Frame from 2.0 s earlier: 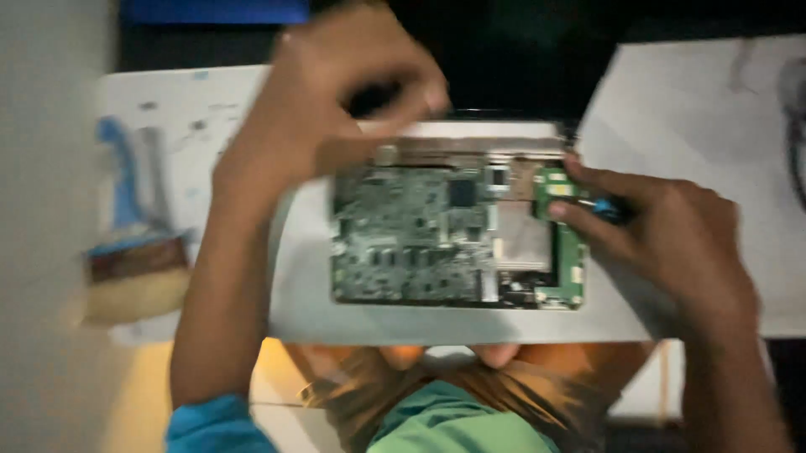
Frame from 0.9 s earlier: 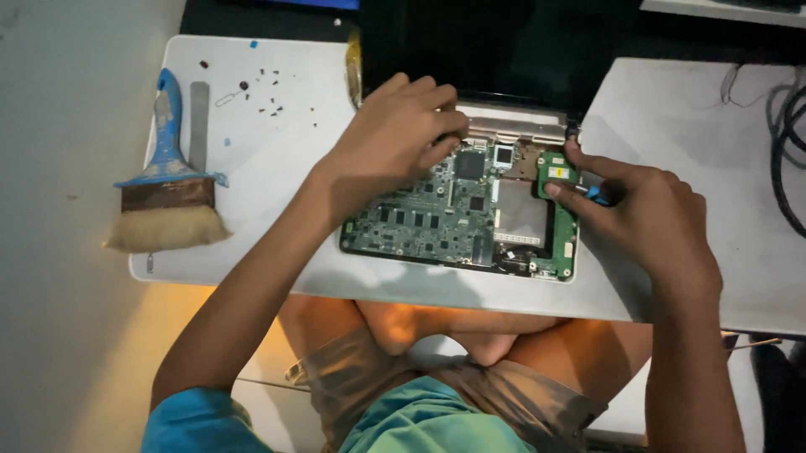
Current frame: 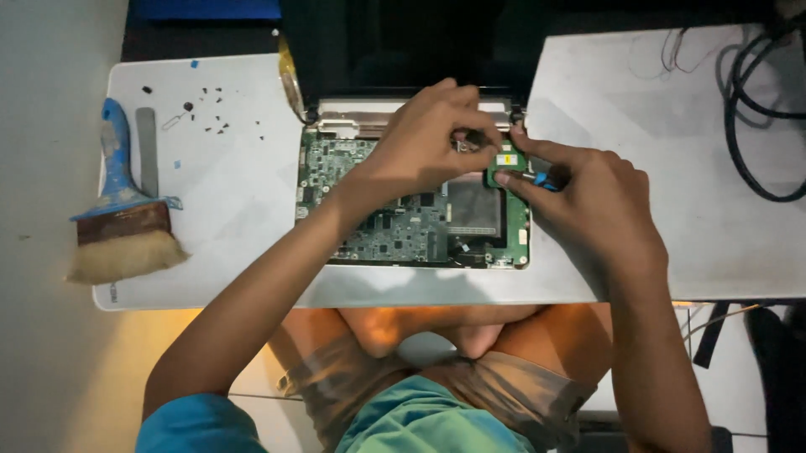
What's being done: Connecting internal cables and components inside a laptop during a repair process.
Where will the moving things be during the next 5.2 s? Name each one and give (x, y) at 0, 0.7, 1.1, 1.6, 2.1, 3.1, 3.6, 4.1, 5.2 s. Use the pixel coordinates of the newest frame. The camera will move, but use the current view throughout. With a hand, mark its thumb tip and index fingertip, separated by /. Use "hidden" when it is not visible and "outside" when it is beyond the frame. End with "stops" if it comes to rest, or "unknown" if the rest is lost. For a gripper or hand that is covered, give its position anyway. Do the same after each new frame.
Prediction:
blue and black precision screwdriver: (547, 180) (542, 175) (543, 175) (544, 179) (563, 130) (526, 131) (508, 111) (514, 106) (520, 111)
left hand: (494, 156)/(490, 154) (482, 153)/(487, 152) (481, 153)/(486, 152) (479, 151)/(478, 157) (486, 154)/(485, 151) (480, 155)/(480, 151) (485, 161)/(480, 157) (482, 163)/(474, 154) (508, 177)/(486, 148)
right hand: (502, 188)/(523, 143) (501, 185)/(523, 138) (502, 184)/(521, 136) (505, 185)/(519, 132) (583, 150)/(569, 124) (553, 146)/(538, 131) (505, 130)/(522, 93) (490, 146)/(535, 88) (528, 121)/(552, 85)

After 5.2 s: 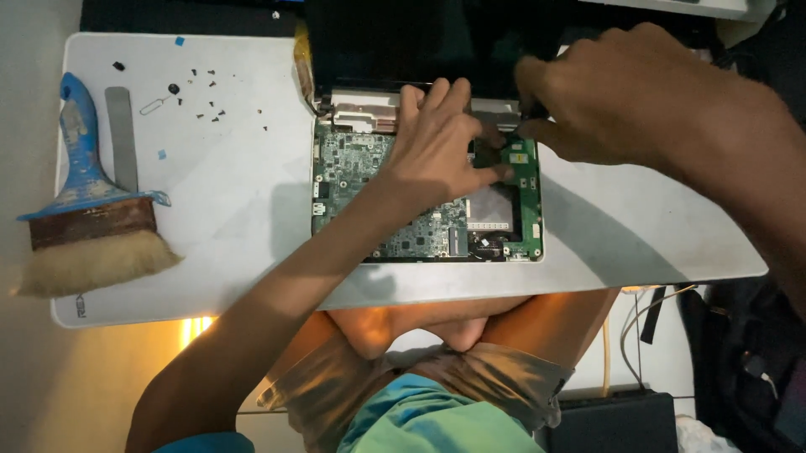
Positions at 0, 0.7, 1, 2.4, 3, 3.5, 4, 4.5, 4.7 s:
blue and black precision screwdriver: (534, 115) (544, 127) (538, 130) (545, 133) (563, 142) (569, 124) (564, 124) stops
right hand: (543, 125)/(566, 93) (552, 149)/(553, 106) (530, 139)/(573, 123) (567, 142)/(562, 117) (558, 146)/(579, 125) (567, 133)/(590, 111) (567, 141)/(573, 96) (541, 153)/(561, 97) (535, 132)/(589, 116)

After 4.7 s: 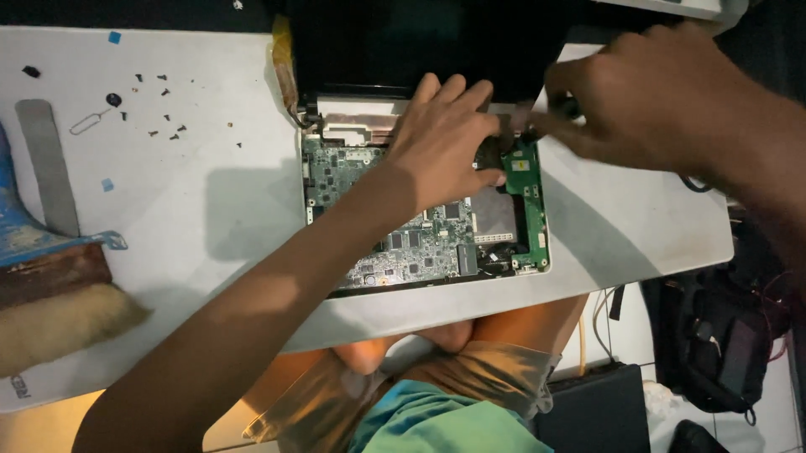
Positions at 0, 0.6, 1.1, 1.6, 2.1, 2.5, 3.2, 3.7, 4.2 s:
blue and black precision screwdriver: (560, 111) (551, 108) (539, 119) (533, 108) (549, 117) (563, 119) (537, 119) (447, 117) (333, 115)
left hand: (498, 178)/(483, 140) (508, 186)/(493, 122) (504, 247)/(488, 131) (520, 248)/(483, 132) (521, 262)/(485, 143) (487, 202)/(495, 171) (490, 138)/(473, 131) (504, 98)/(475, 95) (167, 171)/(162, 164)
right hand: (534, 119)/(586, 101) (518, 118)/(559, 82) (548, 136)/(541, 111) (533, 137)/(540, 105) (546, 128)/(558, 118) (555, 142)/(562, 117) (548, 119)/(567, 114) (543, 116)/(554, 103) (338, 129)/(334, 100)

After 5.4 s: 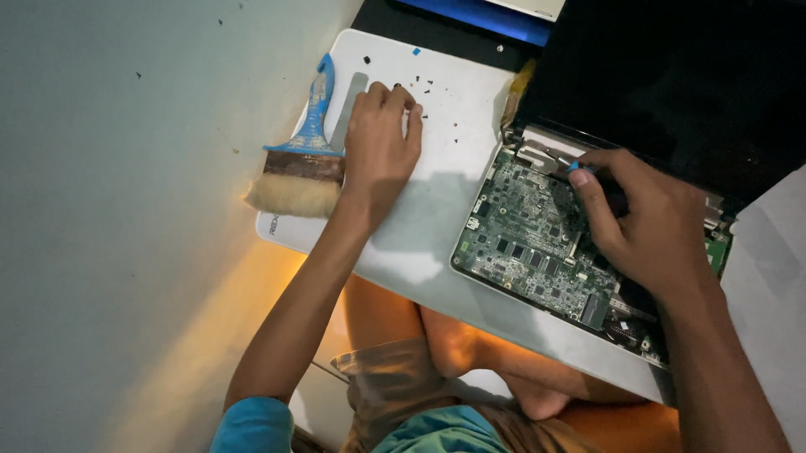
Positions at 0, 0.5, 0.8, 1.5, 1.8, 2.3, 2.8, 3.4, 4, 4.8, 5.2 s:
blue and black precision screwdriver: (592, 176) (612, 173) (730, 171) (743, 364) (748, 365) (739, 365) (728, 384) (718, 386) (722, 372) (733, 362) (731, 378)
left hand: (414, 109)/(411, 110) (437, 95)/(433, 84) (590, 226)/(599, 227) (653, 310)/(655, 309) (652, 312)/(658, 309) (650, 313)/(653, 312) (659, 354)/(657, 347) (641, 343)/(651, 336) (645, 345)/(631, 344) (654, 349)/(649, 340) (634, 350)/(647, 342)
right hand: (581, 175)/(587, 161) (599, 172)/(606, 161) (719, 164)/(709, 153) (708, 366)/(716, 337) (706, 369)/(714, 339) (699, 370)/(706, 343) (730, 405)/(720, 365) (723, 410)/(715, 378) (724, 403)/(706, 360) (737, 389)/(716, 368) (735, 410)/(728, 376)

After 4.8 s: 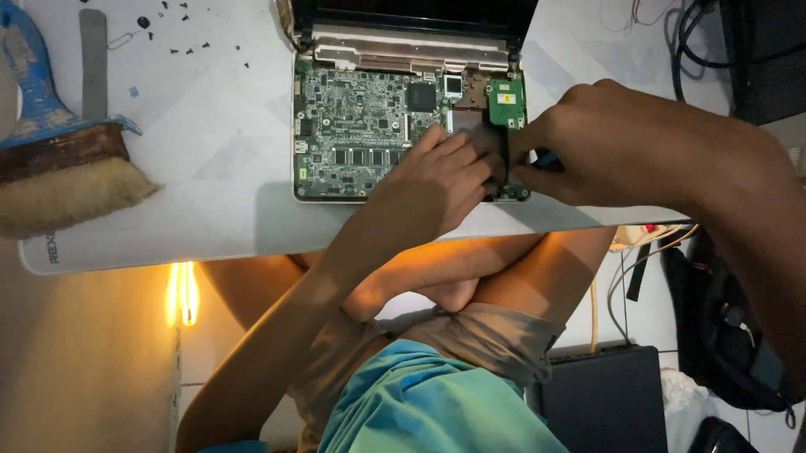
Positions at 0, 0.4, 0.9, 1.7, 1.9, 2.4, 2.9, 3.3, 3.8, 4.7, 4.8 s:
blue and black precision screwdriver: (539, 159) (541, 171) (538, 182) (549, 164) (542, 167) (537, 163) (529, 172) (524, 161) (517, 173) (517, 160) (512, 155)
left hand: (486, 183)/(481, 178) (475, 194)/(480, 181) (476, 192)/(490, 174) (487, 185)/(496, 174) (481, 192)/(497, 177) (482, 191)/(489, 179) (478, 192)/(489, 175) (493, 188)/(486, 182) (496, 204)/(511, 163) (477, 206)/(504, 167) (476, 206)/(497, 177)
right hand: (549, 178)/(533, 171) (551, 195)/(541, 172) (549, 203)/(537, 173) (566, 184)/(532, 173) (550, 189)/(519, 176) (543, 176)/(539, 164) (549, 188)/(548, 149) (512, 175)/(542, 143) (512, 178)/(539, 151) (499, 163)/(542, 152) (490, 159)/(552, 145)

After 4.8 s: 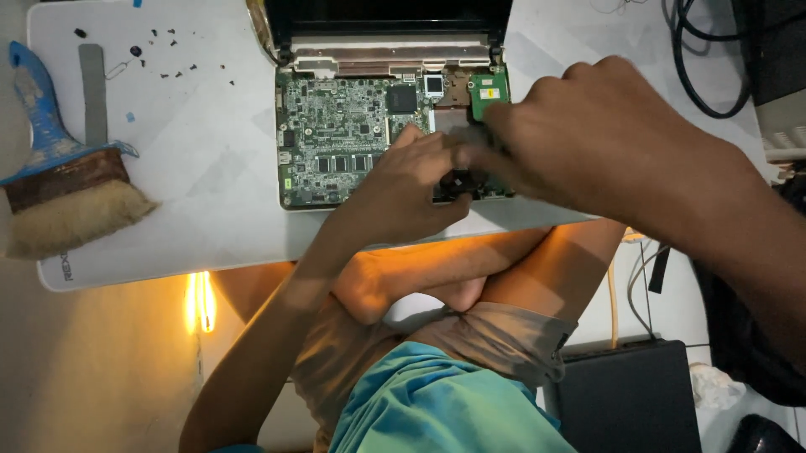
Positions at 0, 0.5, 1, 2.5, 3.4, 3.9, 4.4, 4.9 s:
blue and black precision screwdriver: (494, 146) hidden hidden (533, 156) (532, 158) (509, 168) (521, 167) (522, 166)
left hand: (463, 200)/(482, 170) (467, 206)/(482, 182) (448, 202)/(476, 167) (462, 191)/(468, 182) stops
right hand: (471, 152)/(535, 134) (473, 150)/(523, 149) (492, 157)/(492, 158) (545, 169)/(535, 148) (556, 170)/(533, 157) (522, 170)/(550, 142) (497, 172)/(550, 148) (505, 167)/(549, 151)

